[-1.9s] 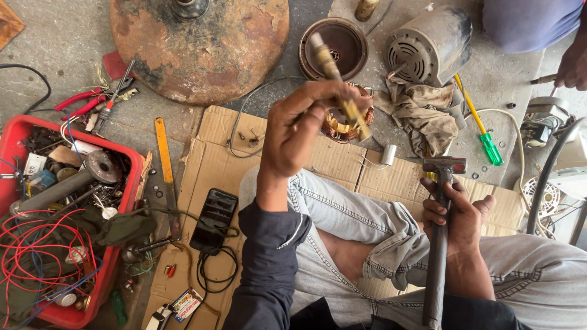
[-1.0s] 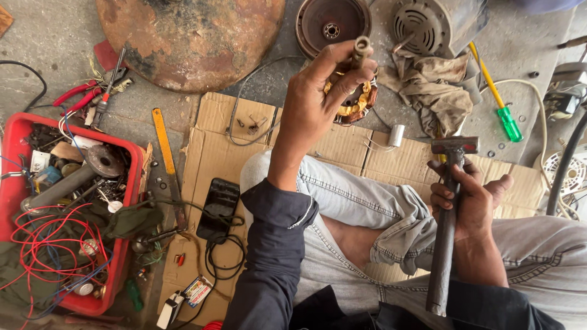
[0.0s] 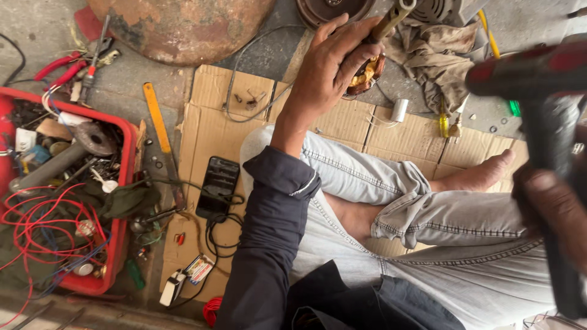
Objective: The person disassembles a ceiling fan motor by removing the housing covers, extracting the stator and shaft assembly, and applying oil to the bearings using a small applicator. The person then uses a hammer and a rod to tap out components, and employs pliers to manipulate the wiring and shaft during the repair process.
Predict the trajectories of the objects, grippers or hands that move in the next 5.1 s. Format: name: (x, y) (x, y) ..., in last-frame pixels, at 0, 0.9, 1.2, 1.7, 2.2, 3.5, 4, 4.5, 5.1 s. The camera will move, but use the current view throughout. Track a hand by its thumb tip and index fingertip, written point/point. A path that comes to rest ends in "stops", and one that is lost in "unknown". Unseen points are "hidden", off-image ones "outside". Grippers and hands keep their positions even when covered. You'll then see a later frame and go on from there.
hammer with dark metal handle: (553, 160) (537, 79) outside (522, 105) (529, 132) (426, 167) (425, 171) (440, 189) (404, 171)
worn brass punch rod: (385, 26) (379, 35) (383, 36) (384, 41) (384, 39) (207, 77) (208, 121) stops
copper-wound stator: (362, 71) (362, 71) (362, 71) (362, 71) (362, 71) (362, 71) (362, 71) (312, 36) (294, 44)
shiny brass motor shaft: hidden hidden hidden hidden hidden (361, 44) hidden hidden (332, 38)
left hand: (371, 57)/(381, 25) (375, 55)/(382, 23) (373, 59)/(382, 28) (374, 58)/(387, 25) (374, 57)/(385, 20) (215, 85)/(208, 85) (394, 82)/outside (357, 49)/outside (241, 39)/outside
right hand: (521, 174)/(530, 150) (505, 88)/(534, 10) (522, 102)/(564, 23) (500, 106)/(535, 34) (487, 114)/(529, 57) (416, 177)/(419, 151) (415, 174)/(418, 155) (431, 175)/(447, 154) (408, 171)/(454, 110)

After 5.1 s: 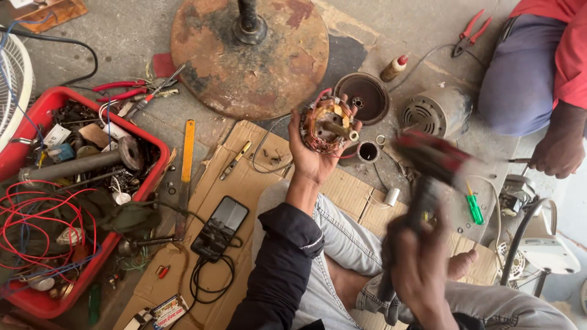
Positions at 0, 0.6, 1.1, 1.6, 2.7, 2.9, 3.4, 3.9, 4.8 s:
hammer with dark metal handle: (411, 220) (402, 210) (374, 202) (376, 188) (375, 277) stops
copper-wound stator: (327, 126) (328, 127) (327, 126) (325, 126) (361, 140) (382, 155) (299, 148) (240, 158) (228, 150)
shiny brass motor shaft: (341, 131) (352, 129) (343, 128) (344, 125) (382, 165) (361, 146) (182, 156) (187, 179) (307, 142)
left hand: (290, 111)/(331, 96) (297, 113)/(333, 99) (293, 115)/(333, 101) (294, 116)/(331, 102) (336, 145)/(363, 105) (342, 146)/(374, 100) (142, 167)/(81, 180) (151, 166)/(156, 138) (317, 154)/(290, 126)
right hand: (405, 228)/(438, 191) (395, 215)/(429, 178) (376, 200)/(399, 161) (376, 194)/(400, 154) (379, 229)/(424, 175) (366, 203)/(419, 122) (288, 182)/(305, 119) (247, 183)/(231, 149) (403, 216)/(407, 205)

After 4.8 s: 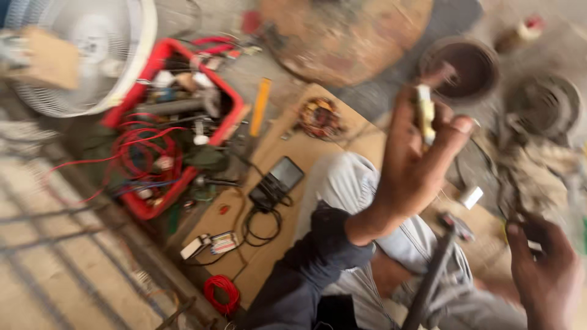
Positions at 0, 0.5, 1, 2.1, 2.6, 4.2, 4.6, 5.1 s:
shiny brass motor shaft: (426, 115) (284, 166) hidden (400, 119) (468, 119) (507, 122) (543, 131) (541, 121)
flanged steel pipe: (174, 106) (174, 106) (186, 91) (496, 114) (545, 122) (525, 135) stops
red-handled combination pliers: hidden hidden hidden hidden hidden hidden (539, 300) outside
left hand: (450, 128)/(427, 89) (285, 128)/(281, 125) (181, 79)/(164, 85) (447, 136)/(437, 114) (498, 137)/(490, 115) (496, 119)/(501, 93) (536, 145)/(533, 123) (526, 131)/(525, 116)
right hand: (511, 231)/(520, 220) (496, 218)/(503, 209) (467, 194)/(525, 164) (479, 90)/(512, 45) outside unknown

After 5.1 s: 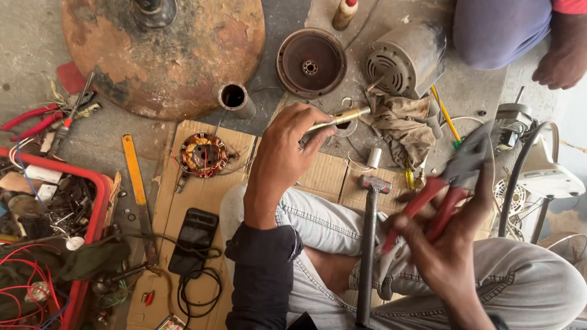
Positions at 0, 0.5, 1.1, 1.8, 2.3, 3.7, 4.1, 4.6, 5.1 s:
shiny brass motor shaft: (336, 120) (329, 126) (335, 127) (322, 132) (338, 129) (336, 130) (324, 132) (326, 130) (338, 128)
red-handled combination pliers: (447, 183) (371, 137) (391, 130) (357, 141) (390, 136) (389, 141) (361, 143) (362, 140) (396, 138)
left hand: (331, 133)/(323, 121) (326, 136)/(321, 131) (324, 138)/(323, 130) (329, 139)/(328, 130) (330, 145)/(329, 134) (326, 144)/(326, 136) (325, 140)/(325, 132) (327, 141)/(327, 128) (328, 142)/(328, 127)
right hand: (391, 219)/(430, 179) (363, 171)/(388, 121) (364, 171)/(386, 123) (359, 173)/(391, 120) (358, 177)/(388, 131) (360, 179)/(396, 133) (357, 177)/(383, 135) (363, 171)/(398, 122) (364, 175)/(395, 132)

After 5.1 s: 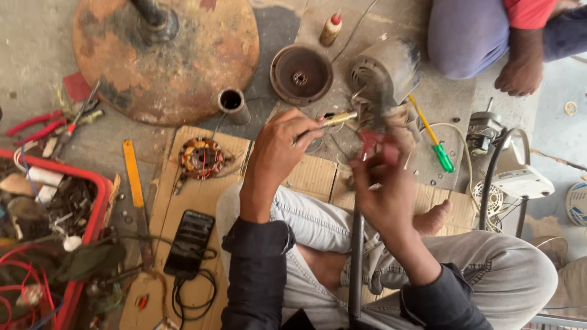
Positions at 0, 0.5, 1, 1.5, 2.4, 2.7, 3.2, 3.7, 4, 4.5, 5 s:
red-handled combination pliers: (379, 130) (383, 114) (367, 133) (353, 133) (361, 136) (361, 131) (355, 131) (346, 135) (357, 135) (369, 138) (389, 130)
right hand: (352, 165)/(378, 125) (348, 163)/(379, 112) (350, 169)/(376, 123) (356, 162)/(386, 116) (351, 169)/(374, 120) (347, 170)/(372, 120) (356, 162)/(385, 110) (347, 168)/(376, 120) (358, 166)/(386, 123) stops

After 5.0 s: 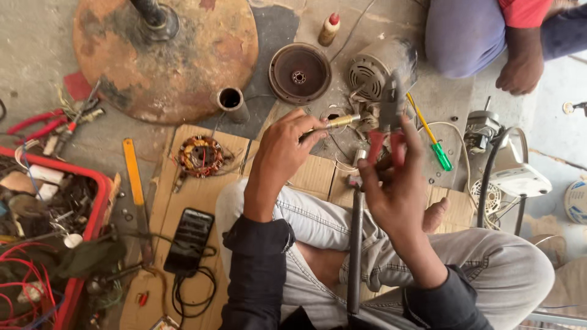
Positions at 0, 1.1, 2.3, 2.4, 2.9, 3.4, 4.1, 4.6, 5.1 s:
red-handled combination pliers: (389, 128) (382, 128) (349, 138) (362, 135) (350, 142) (367, 138) (387, 134) (360, 135) (354, 141)
right hand: (357, 165)/(387, 124) (349, 167)/(379, 121) (348, 169)/(377, 121) (350, 171)/(374, 123) (354, 171)/(379, 129) (356, 166)/(380, 128) (361, 168)/(388, 128) (355, 167)/(376, 131) (355, 171)/(385, 128)

